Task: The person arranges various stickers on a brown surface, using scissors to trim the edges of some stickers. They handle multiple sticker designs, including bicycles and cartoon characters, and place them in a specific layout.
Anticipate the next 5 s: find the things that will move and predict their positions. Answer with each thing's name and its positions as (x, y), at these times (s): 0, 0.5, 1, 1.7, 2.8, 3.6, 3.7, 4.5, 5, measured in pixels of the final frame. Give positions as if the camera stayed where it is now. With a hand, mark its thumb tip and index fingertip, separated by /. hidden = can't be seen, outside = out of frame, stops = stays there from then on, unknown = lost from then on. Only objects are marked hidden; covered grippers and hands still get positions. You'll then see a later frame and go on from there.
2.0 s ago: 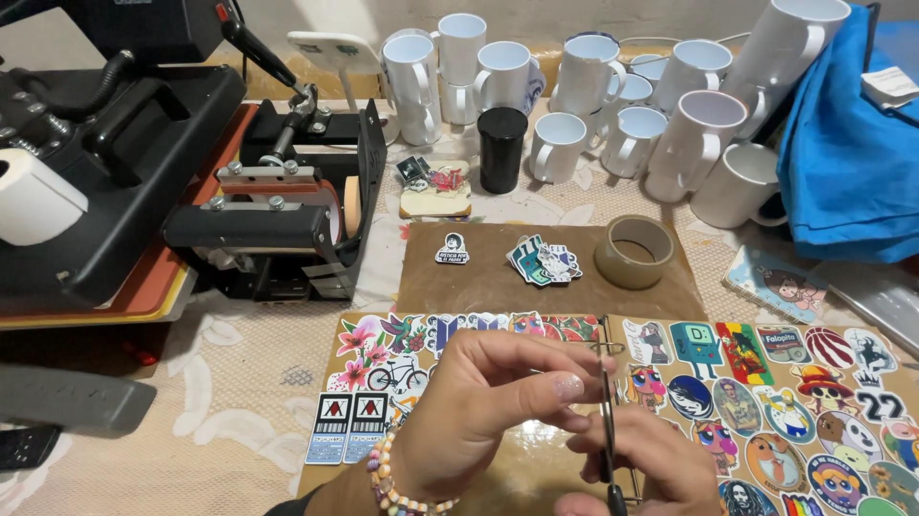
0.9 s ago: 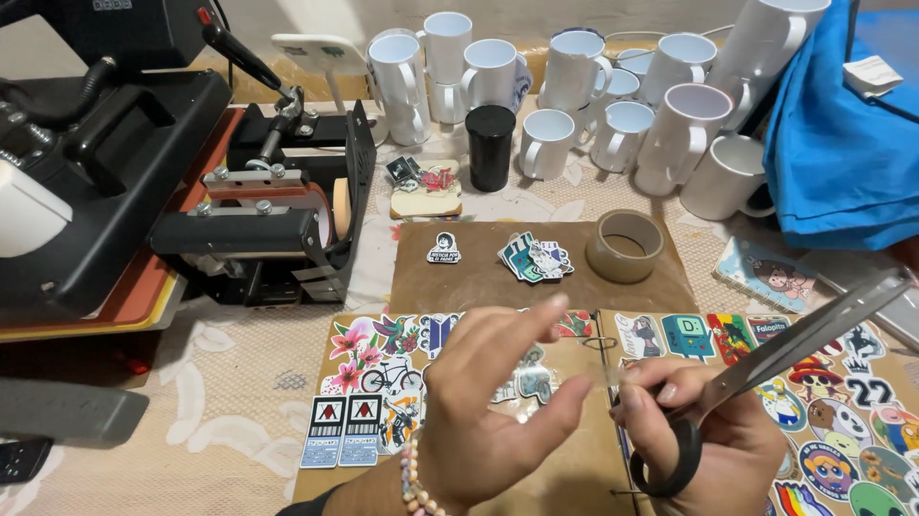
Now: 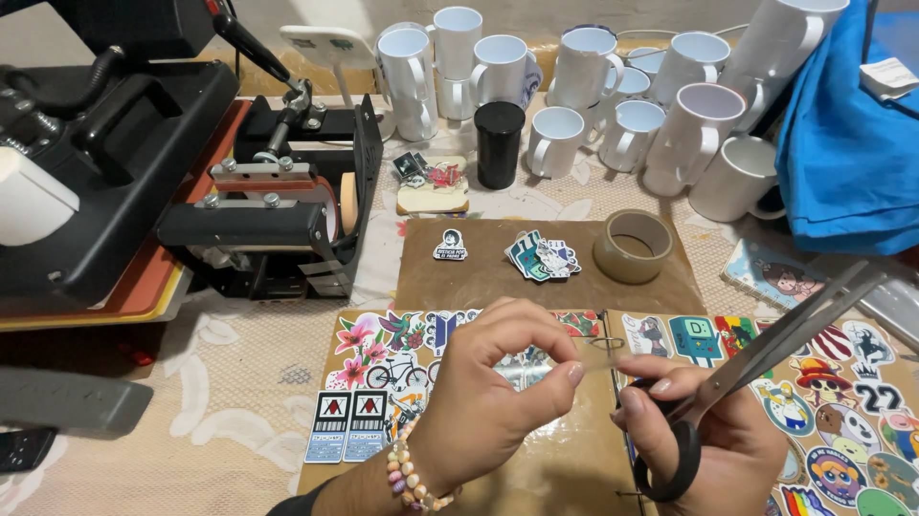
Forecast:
black-handled scissors: (714, 390) (598, 415) (600, 403) (600, 403) (604, 406) (640, 325) stops
strip of clear tape: (597, 360) (583, 351) (589, 366) (589, 366) (538, 343) (574, 313) (572, 292) (218, 193) (11, 200)
left hand: (581, 367)/(570, 371) (566, 355)/(563, 355) (577, 371)/(578, 366) (578, 370)/(581, 365) (546, 349)/(537, 247) (539, 354)/(551, 303) (536, 353)/(549, 317) (213, 241)/(138, 160) outside
right hand: (626, 393)/(653, 393) (541, 477)/(569, 431) (536, 470)/(567, 425) (536, 466)/(572, 435) (609, 404)/(627, 398) (641, 333)/(633, 317) (640, 311)/(618, 290) (418, 259)/(421, 271) (309, 221)/(331, 228)

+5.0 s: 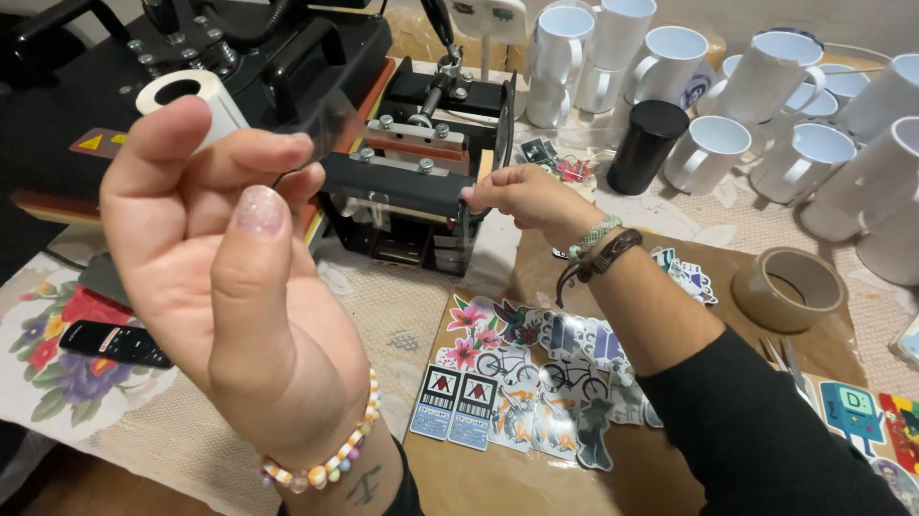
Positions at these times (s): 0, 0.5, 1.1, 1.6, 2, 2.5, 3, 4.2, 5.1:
strip of clear tape: (327, 132) (555, 213) (847, 394) (828, 403) (765, 427) (774, 424) (808, 434) (826, 443) (847, 439)
left hand: (267, 210)/(186, 118) (530, 260)/(492, 166) (803, 421)/(802, 335) (752, 344)/(740, 254) (820, 428)/(841, 472) (830, 448)/(861, 461) (837, 435)/(863, 366) (809, 438)/(809, 426) (842, 453)/(852, 422)
right hand: (462, 194)/(483, 205) (545, 208)/(547, 201) (859, 414)/(856, 381) (867, 405)/(869, 413) (829, 449)/(795, 434) (832, 443)/(793, 438) (845, 459)/(830, 445) (907, 490)/(857, 450) (848, 454)/(864, 443)

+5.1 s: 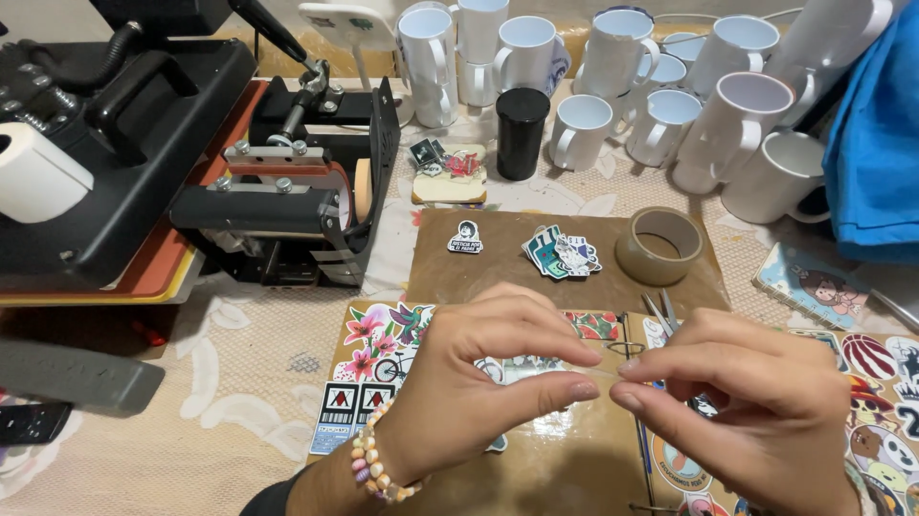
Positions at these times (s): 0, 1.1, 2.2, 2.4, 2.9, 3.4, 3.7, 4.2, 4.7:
black-handled scissors: (668, 322) (668, 322) (718, 405) (664, 458) (629, 430) (636, 418) (630, 382) (619, 393) (742, 319)
strip of clear tape: (606, 376) (579, 341) (605, 356) (616, 360) (621, 363) (618, 353) (592, 322) (603, 308) (538, 281)
left hand: (596, 390)/(599, 360) (566, 355)/(570, 334) (576, 361)/(586, 350) (587, 373)/(594, 357) (597, 375)/(604, 362) (591, 361)/(603, 354) (575, 351)/(583, 320) (566, 334)/(606, 304) (526, 297)/(533, 249)
right hand: (616, 389)/(625, 376) (734, 361)/(739, 321) (668, 431)/(688, 377) (576, 507)/(607, 438) (556, 478)/(593, 448) (566, 456)/(600, 439) (591, 399)/(620, 382) (598, 385)/(617, 377) (715, 365)/(755, 344)

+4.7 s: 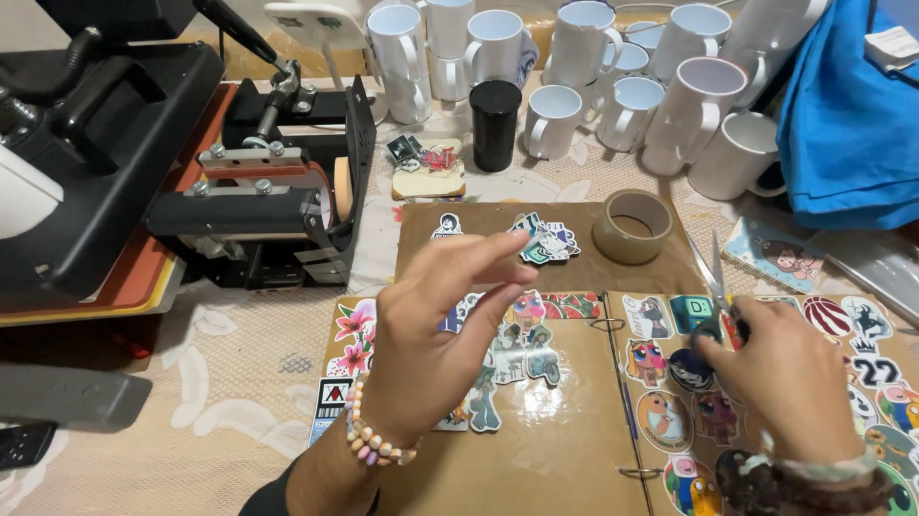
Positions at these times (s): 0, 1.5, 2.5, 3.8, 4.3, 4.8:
strip of clear tape: (528, 267) (495, 238) hidden hidden hidden hidden
gray and white character sticker: (557, 241) (566, 212) (569, 351) (600, 317) (581, 347) (574, 351)
left hand: (518, 283)/(523, 235) (498, 283)/(472, 196) (525, 406)/(495, 447) (556, 351)/(441, 239) (552, 382)/(537, 298) (564, 409)/(562, 327)
right hand: (696, 341)/(732, 318) (567, 219)/(570, 217) (622, 405)/(586, 382) (613, 314)/(609, 311) (585, 340)/(605, 312) (578, 341)/(601, 315)

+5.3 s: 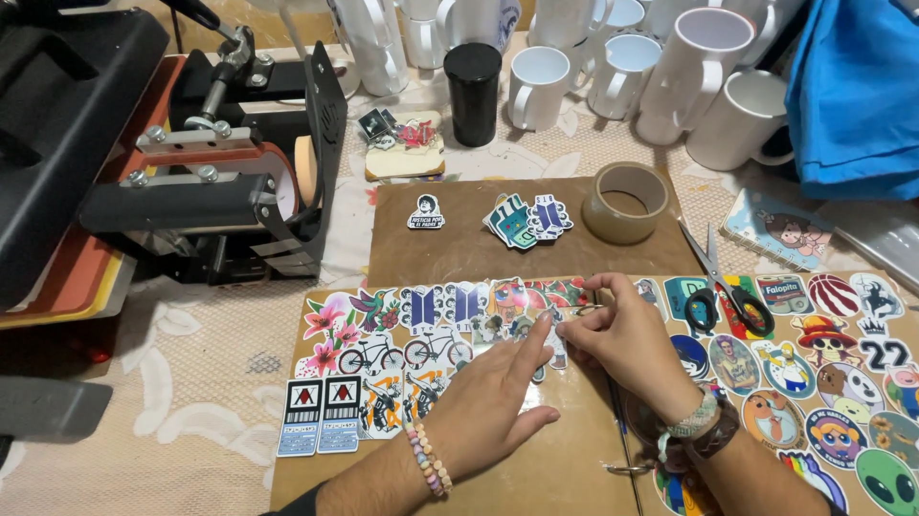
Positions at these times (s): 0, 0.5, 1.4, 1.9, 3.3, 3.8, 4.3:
black-handled scissors: (714, 275) (714, 275) (705, 276) (714, 279) (553, 370) (545, 371) (556, 364)
strip of clear tape: hidden hidden (433, 279) (423, 290) (539, 375) stops
left hand: (557, 416)/(545, 320) (555, 417)/(545, 321) (425, 289)/(427, 274) (410, 297)/(420, 285) (522, 381)/(529, 370) (525, 384)/(529, 368) (527, 387)/(528, 370)
right hand: (561, 327)/(583, 294) (557, 325)/(578, 287) (704, 293)/(718, 267) (714, 311)/(723, 292) (538, 391)/(554, 369) (537, 390)/(548, 374) (545, 379)/(557, 357)

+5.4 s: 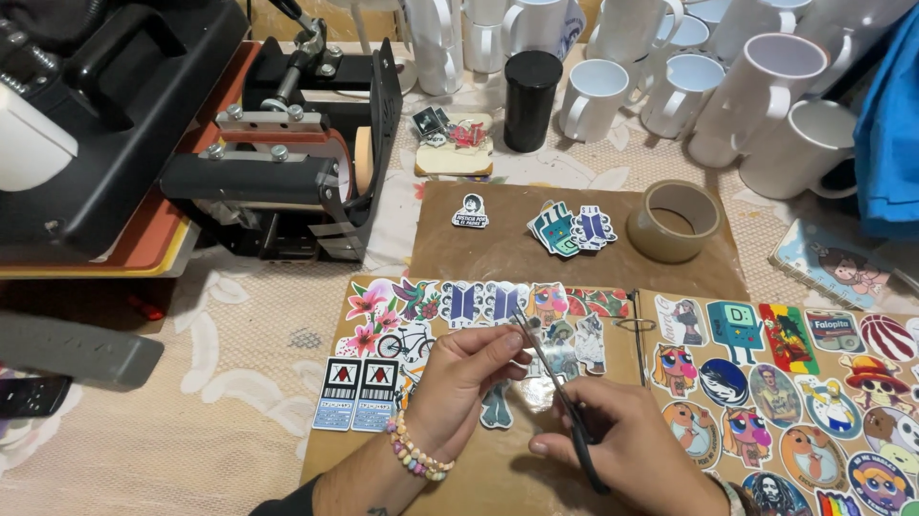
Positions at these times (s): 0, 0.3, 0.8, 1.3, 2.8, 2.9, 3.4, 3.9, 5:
black-handled scissors: (557, 384) (558, 383) (574, 366) (581, 369) (752, 282) (744, 272) stops
purple and white logo sticker: (593, 228) (593, 228) (593, 228) (593, 228) (593, 228) (593, 228) (576, 214) (589, 214) (603, 371)
left hand: (519, 341)/(526, 337) (521, 345)/(526, 335) (526, 345)/(520, 319) (568, 396)/(558, 337) (313, 361)/(299, 347) (300, 376)/(284, 361) (299, 412)/(290, 383) (346, 403)/(345, 377) (615, 506)/(591, 468)
right hand: (531, 448)/(563, 426) (532, 448)/(564, 425) (555, 407)/(576, 386) (581, 392)/(594, 379) (755, 291)/(789, 270) (739, 252)/(742, 239) (573, 238)/(567, 243) (599, 197)/(585, 209) (623, 364)/(618, 363)

